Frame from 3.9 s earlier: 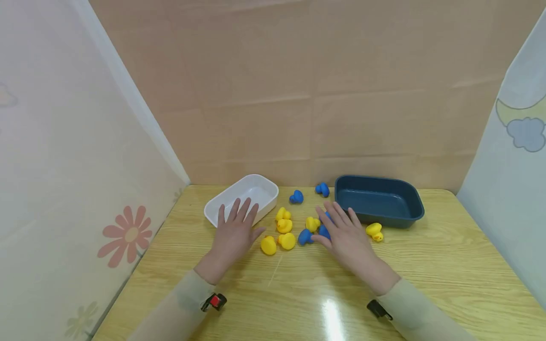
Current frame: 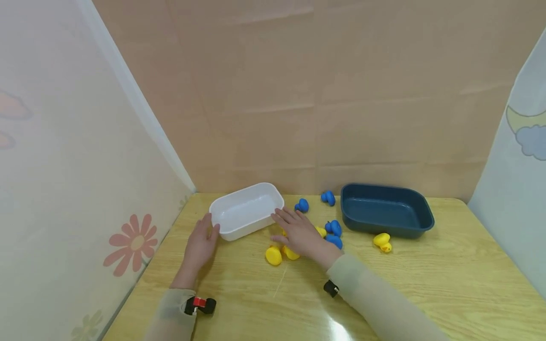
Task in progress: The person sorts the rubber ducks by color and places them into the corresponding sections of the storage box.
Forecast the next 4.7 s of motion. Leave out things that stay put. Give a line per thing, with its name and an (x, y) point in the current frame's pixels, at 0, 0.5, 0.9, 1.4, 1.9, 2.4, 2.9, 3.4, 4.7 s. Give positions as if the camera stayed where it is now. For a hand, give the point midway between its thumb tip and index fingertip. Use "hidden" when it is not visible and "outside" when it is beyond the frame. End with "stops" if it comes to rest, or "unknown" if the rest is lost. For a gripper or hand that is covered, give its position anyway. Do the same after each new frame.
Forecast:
left hand: (214, 221) (211, 215) (211, 212) (212, 209) (211, 204) stops
right hand: (275, 228) (271, 232) (270, 235) (268, 237) (284, 230) (314, 222) (321, 227) (321, 230) (317, 225)

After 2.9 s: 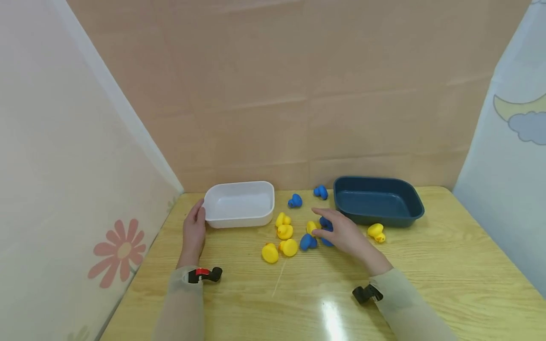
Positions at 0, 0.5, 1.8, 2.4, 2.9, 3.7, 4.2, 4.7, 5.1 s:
yellow rubber duck: (312, 227) (312, 227) (311, 221) (286, 206) (269, 202) (265, 207) (262, 213) stops
right hand: (318, 222) (317, 225) (312, 220) (289, 205) (269, 202) (264, 207) (267, 205) (289, 203) (315, 209)

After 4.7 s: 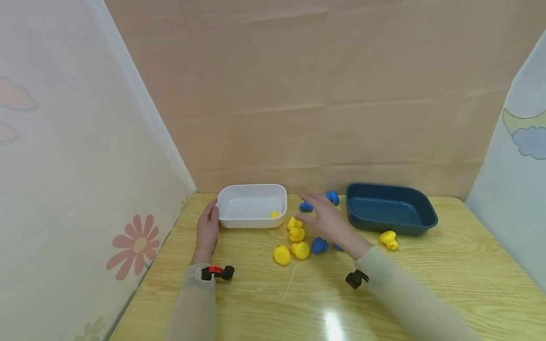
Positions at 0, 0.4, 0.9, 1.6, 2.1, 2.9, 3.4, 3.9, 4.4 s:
yellow rubber duck: (388, 240) (388, 240) (388, 240) (388, 240) (388, 240) (389, 243) (390, 242) (379, 238) (354, 227)
right hand: (302, 206) (328, 213) (356, 221) (385, 234) (392, 242) (393, 249) (393, 248) (380, 243) (358, 232)

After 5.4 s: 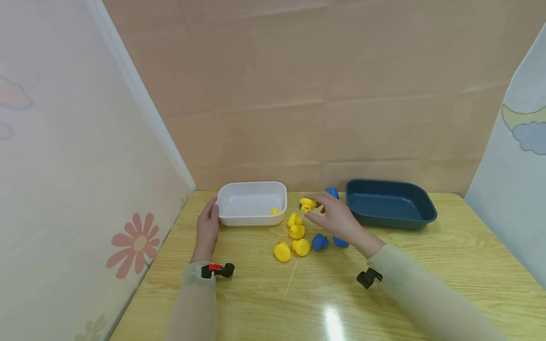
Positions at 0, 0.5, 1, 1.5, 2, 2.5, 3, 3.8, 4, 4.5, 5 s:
yellow rubber duck: (308, 205) (292, 198) (284, 198) (280, 199) (278, 201) stops
right hand: (309, 208) (293, 201) (284, 201) (282, 201) (282, 202) (290, 199) (298, 204) (303, 237) (304, 242) (304, 249) (304, 248)

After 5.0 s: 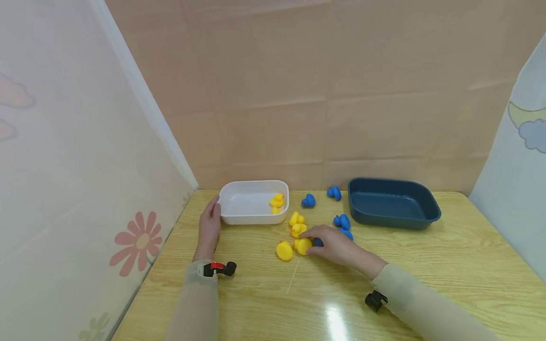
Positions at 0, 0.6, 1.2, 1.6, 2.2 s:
yellow rubber duck: (303, 245) (304, 246) (301, 230) (295, 217) (284, 204)
right hand: (306, 247) (308, 247) (306, 229) (299, 216) (288, 205)

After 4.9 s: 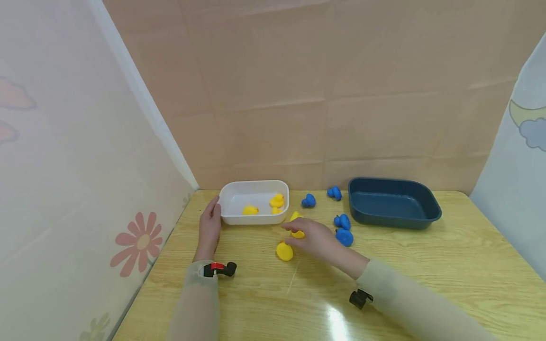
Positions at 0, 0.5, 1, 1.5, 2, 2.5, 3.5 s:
yellow rubber duck: (284, 251) (284, 251) (284, 251) (283, 250) (284, 251) (284, 244) (279, 205)
right hand: (288, 236) (287, 249) (286, 251) (286, 252) (286, 253) (288, 246) (282, 206)

